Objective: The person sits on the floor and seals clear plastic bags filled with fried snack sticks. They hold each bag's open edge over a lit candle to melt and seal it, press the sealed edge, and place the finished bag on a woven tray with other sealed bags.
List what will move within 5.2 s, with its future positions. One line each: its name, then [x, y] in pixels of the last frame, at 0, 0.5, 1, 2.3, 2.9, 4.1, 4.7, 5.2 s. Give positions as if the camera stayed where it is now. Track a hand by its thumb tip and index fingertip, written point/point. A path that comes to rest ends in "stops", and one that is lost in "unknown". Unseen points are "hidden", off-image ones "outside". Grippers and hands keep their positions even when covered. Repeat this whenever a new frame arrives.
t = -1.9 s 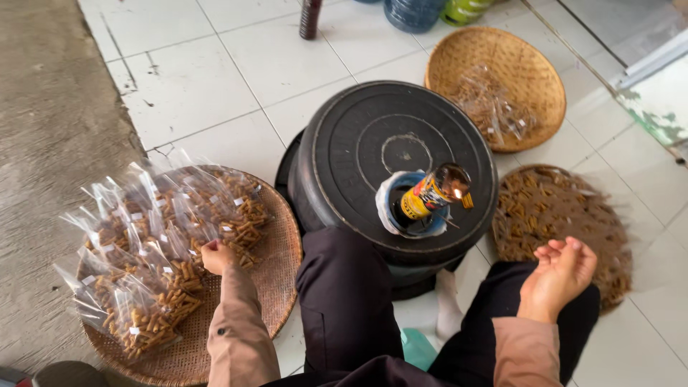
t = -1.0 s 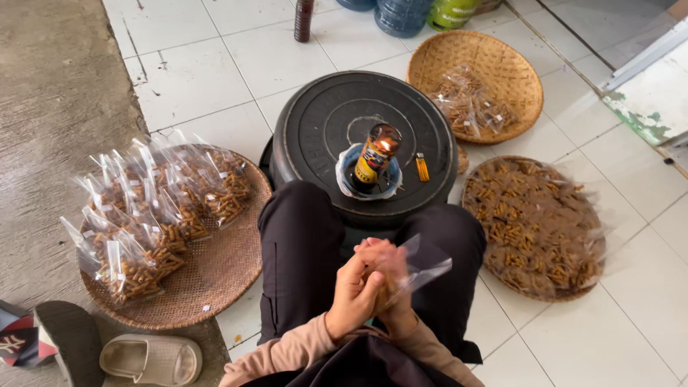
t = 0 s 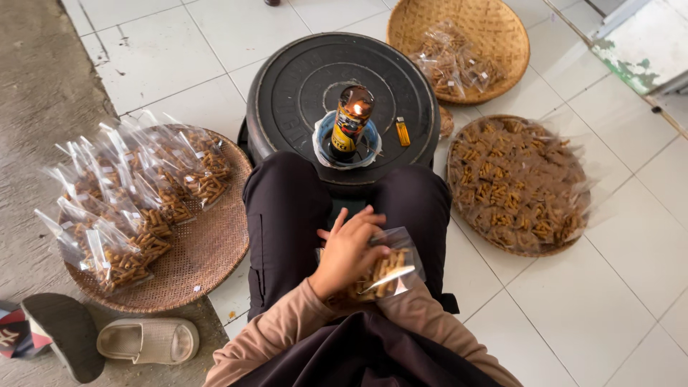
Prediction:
clear plastic bag of snack sticks: [385, 271] [366, 234] [367, 233] [345, 233] [341, 235] [379, 266] [391, 279] [392, 262]
left hand: [389, 251]/[379, 239] [350, 211]/[351, 209] [346, 219]/[351, 217] [334, 205]/[342, 196] [347, 201]/[345, 201] [310, 248]/[309, 247] [379, 278]/[381, 275] [383, 256]/[374, 257]
right hand: [378, 221]/[349, 213] [397, 215]/[387, 210] [408, 217]/[398, 212] [372, 200]/[369, 202] [354, 201]/[352, 196] [411, 257]/[408, 256] [413, 271]/[414, 269] [412, 253]/[413, 235]

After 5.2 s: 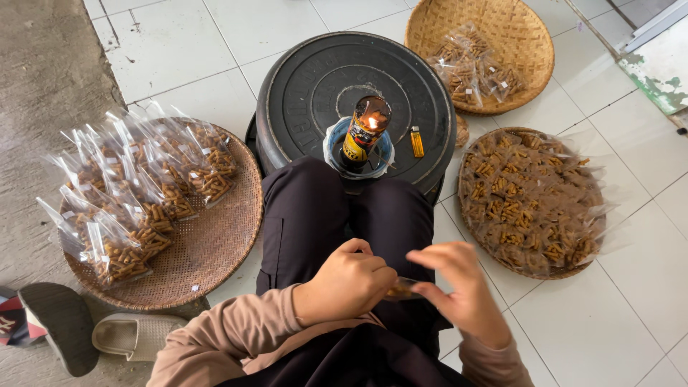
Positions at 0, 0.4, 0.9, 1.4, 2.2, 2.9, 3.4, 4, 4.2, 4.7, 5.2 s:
clear plastic bag of snack sticks: [401, 289] [399, 289] [402, 287] [412, 274] [371, 206] [351, 180] [352, 174] [354, 175] [356, 175] [359, 174] [365, 172]
left hand: [391, 282]/[382, 282] [380, 298]/[376, 293] [386, 297]/[383, 259] [411, 264]/[406, 266] [366, 175]/[370, 181] [344, 150]/[349, 157] [346, 143]/[351, 149] [347, 142]/[353, 148] [348, 143]/[352, 149] [350, 141]/[351, 146] [349, 138]/[350, 143]
right hand: [423, 282]/[426, 263] [427, 285]/[422, 286] [438, 281]/[430, 282] [432, 251]/[439, 252] [393, 168]/[387, 168] [378, 153]/[375, 156] [377, 147]/[375, 150] [379, 146]/[377, 148] [381, 145]/[379, 148] [384, 144]/[382, 148] [389, 143]/[388, 145]

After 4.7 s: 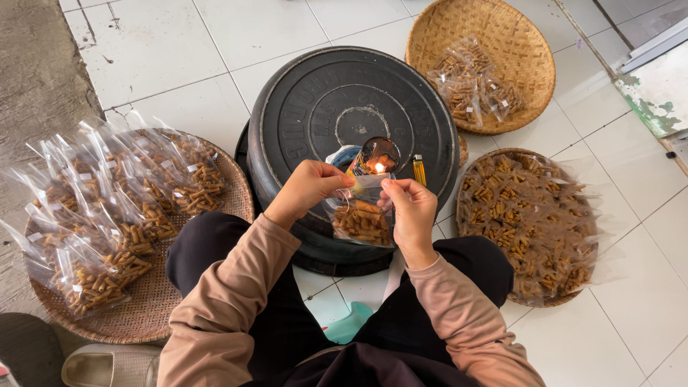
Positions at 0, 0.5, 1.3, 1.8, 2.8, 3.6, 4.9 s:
clear plastic bag of snack sticks: [361, 214] [367, 212] [375, 211] [379, 209] [389, 209] [395, 209] [407, 209]
left hand: [352, 178]/[353, 182] [352, 176]/[353, 179] [352, 175]/[354, 177] [353, 174]/[356, 176] [356, 175]/[357, 178] [357, 175]/[361, 178] [364, 178]/[369, 180]
right hand: [389, 183]/[386, 186] [394, 182]/[392, 183] [404, 181]/[400, 183] [408, 179]/[406, 180] [420, 178]/[418, 178] [428, 176]/[427, 178] [444, 178]/[442, 180]

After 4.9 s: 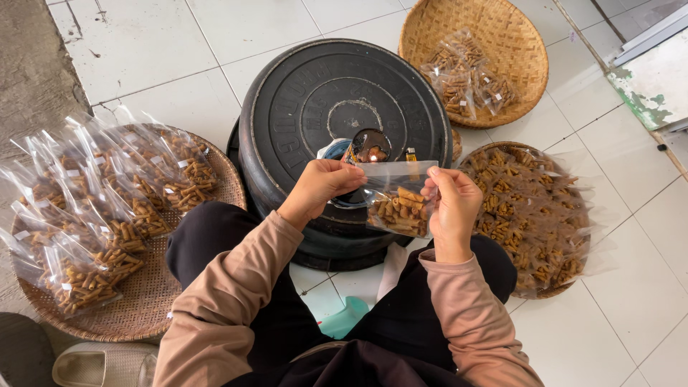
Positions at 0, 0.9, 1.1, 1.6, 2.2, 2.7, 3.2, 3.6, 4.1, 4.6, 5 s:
clear plastic bag of snack sticks: [400, 202] [408, 204] [409, 204] [413, 204] [415, 205] [413, 203] [409, 200] [405, 199] [398, 200] [391, 199] [386, 199]
left hand: [356, 171]/[361, 173] [364, 172]/[367, 176] [366, 172]/[369, 177] [371, 172]/[374, 178] [372, 173]/[375, 180] [368, 172]/[372, 178] [364, 171]/[368, 177] [362, 171]/[365, 174] [356, 170]/[361, 175] [348, 172]/[351, 177] [342, 173]/[345, 179]
right hand: [436, 171]/[435, 172] [448, 172]/[446, 174] [449, 173]/[448, 175] [455, 173]/[455, 177] [458, 174]/[458, 180] [455, 171]/[454, 175] [449, 169]/[449, 172] [446, 166]/[445, 168] [441, 163]/[439, 165] [431, 161]/[430, 163] [424, 160]/[423, 164]

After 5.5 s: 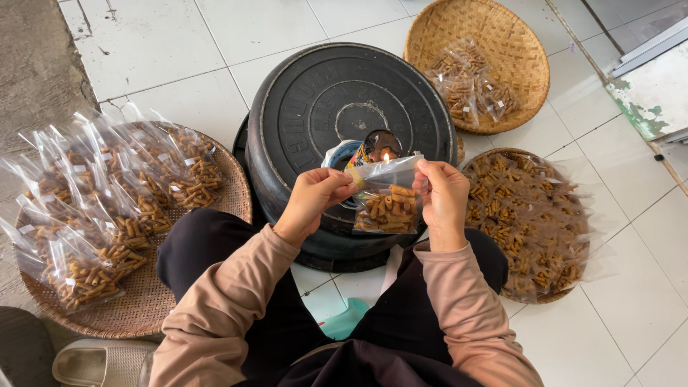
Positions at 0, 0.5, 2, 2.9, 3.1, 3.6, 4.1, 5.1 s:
clear plastic bag of snack sticks: [387, 199] [381, 201] [369, 203] [369, 229] [374, 243] [372, 259] [363, 273] [359, 275]
left hand: [344, 174]/[347, 180] [336, 177]/[340, 183] [323, 187]/[324, 194] [334, 231]/[331, 229] [345, 249]/[339, 247] [343, 273]/[340, 275] [343, 266]/[338, 257] [366, 276]/[368, 269]
right hand: [425, 162]/[424, 166] [415, 162]/[413, 166] [398, 165]/[401, 173] [419, 230]/[421, 225] [422, 267]/[448, 240] [388, 325]/[393, 262] [392, 274]/[386, 271] [383, 271]/[378, 258]

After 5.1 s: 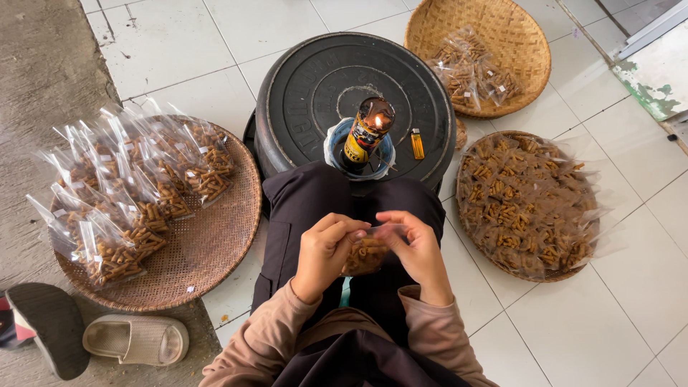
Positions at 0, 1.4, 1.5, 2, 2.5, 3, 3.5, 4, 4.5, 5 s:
clear plastic bag of snack sticks: [365, 253] [368, 255] [366, 265] [510, 103] [493, 84] stops
clear plastic bag of snack sticks: [143, 236] [143, 236] [143, 236] [143, 236] [127, 230] [131, 233] [160, 228] [376, 240] [363, 240] [323, 228]
left hand: [365, 230]/[367, 224] [367, 239]/[363, 236] [365, 233]/[356, 230] [215, 183]/[210, 176] [128, 219]/[92, 226] [110, 216]/[105, 219] [132, 232]/[133, 234] [337, 257]/[349, 244] [336, 226]/[346, 201] [305, 194]/[346, 196]
right hand: [383, 233]/[379, 222] [389, 244]/[378, 238] [399, 253]/[391, 249] [540, 81]/[531, 80] [486, 176]/[485, 172] [536, 201]/[536, 193] [498, 201]/[492, 196] [372, 229]/[369, 198] [382, 238]/[358, 212] [378, 172]/[406, 154]

